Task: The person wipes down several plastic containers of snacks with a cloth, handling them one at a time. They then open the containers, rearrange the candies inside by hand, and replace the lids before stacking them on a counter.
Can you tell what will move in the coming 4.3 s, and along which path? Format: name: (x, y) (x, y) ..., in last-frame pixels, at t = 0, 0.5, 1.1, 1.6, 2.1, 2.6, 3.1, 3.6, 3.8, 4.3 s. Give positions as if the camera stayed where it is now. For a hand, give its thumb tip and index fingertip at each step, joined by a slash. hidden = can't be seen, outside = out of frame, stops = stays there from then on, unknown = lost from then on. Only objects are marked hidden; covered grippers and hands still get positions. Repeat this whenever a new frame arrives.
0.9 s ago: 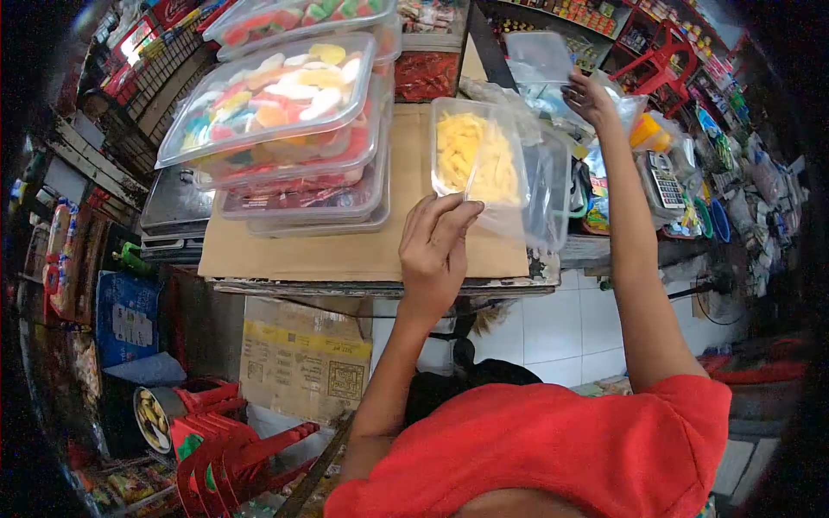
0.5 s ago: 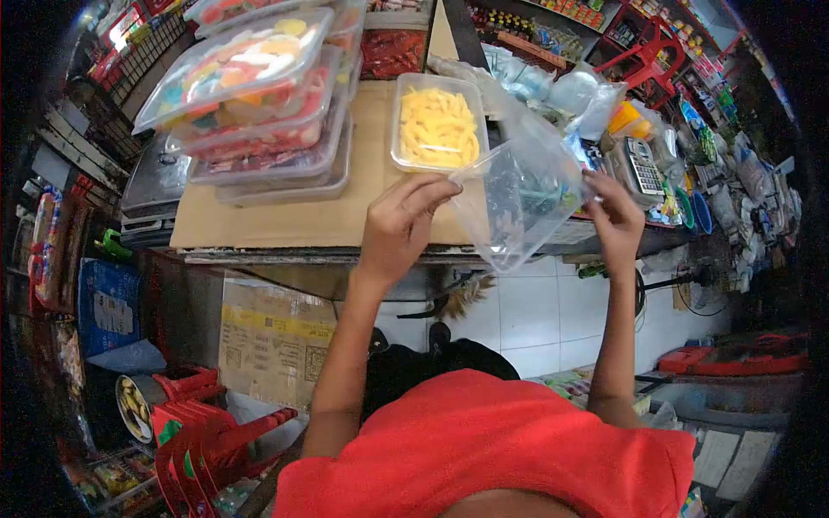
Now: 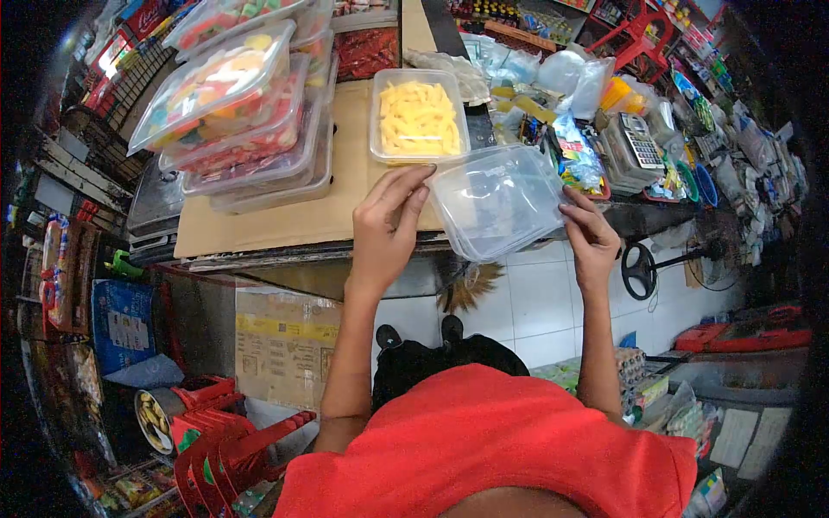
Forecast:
clear plastic lid: (499, 205) (494, 203) (492, 212) (488, 214) (488, 216) (548, 82) (426, 20) (435, 27) stops
clear plastic lid: (501, 197) (497, 198) (492, 207) (488, 212) (488, 214) (549, 79) (426, 18) (434, 26) stops
multicolored cleaning cloth: (453, 73) (453, 73) (453, 73) (453, 73) (453, 73) (453, 73) (453, 73) (474, 90) (506, 90) (546, 195)
left hand: (425, 191)/(430, 170) (430, 193)/(425, 171) (436, 194)/(423, 168) (423, 196)/(425, 167) (426, 199)/(430, 171) (389, 167)/(390, 144) (387, 171)/(385, 149) (396, 175)/(385, 161) (418, 174)/(392, 164) (421, 177)/(390, 165)
right hand: (567, 221)/(564, 205) (567, 216)/(562, 198) (565, 244)/(558, 223) (550, 260)/(546, 241) (545, 255)/(542, 235) (590, 122)/(593, 107) (416, 27)/(424, 14) (450, 81)/(440, 64) (483, 74)/(469, 54) (517, 172)/(471, 164)

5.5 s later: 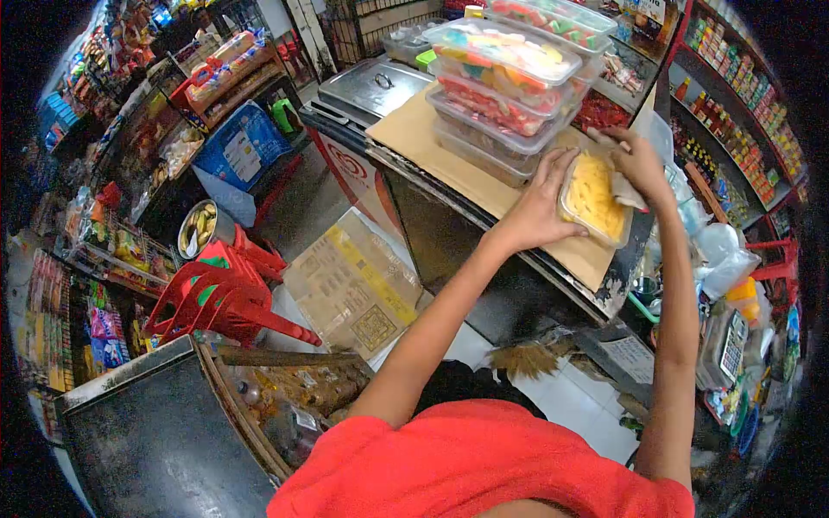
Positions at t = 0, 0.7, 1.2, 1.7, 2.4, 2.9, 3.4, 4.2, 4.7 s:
clear tub of yellow candies: (596, 194) (599, 192) (602, 191) (601, 191) (602, 190) (607, 192) (608, 198) (610, 200) (615, 227)
multicolored cleaning cloth: (627, 184) (644, 230) (645, 227) (643, 231) (608, 170) (639, 207) (634, 210) (660, 289) (654, 311)
left hand: (584, 233)/(576, 148) (580, 228)/(584, 160) (580, 229)/(585, 160) (578, 226)/(584, 171) (584, 221)/(573, 190) (586, 221)/(572, 197) (582, 226)/(573, 199) (597, 201)/(574, 182) (598, 215)/(595, 205)
right hand: (612, 157)/(604, 137) (618, 205)/(606, 186) (648, 237)/(638, 231) (653, 253)/(643, 247) (599, 152)/(594, 139) (641, 183)/(643, 177) (633, 193)/(629, 182) (669, 305)/(669, 278) (658, 314)/(663, 289)

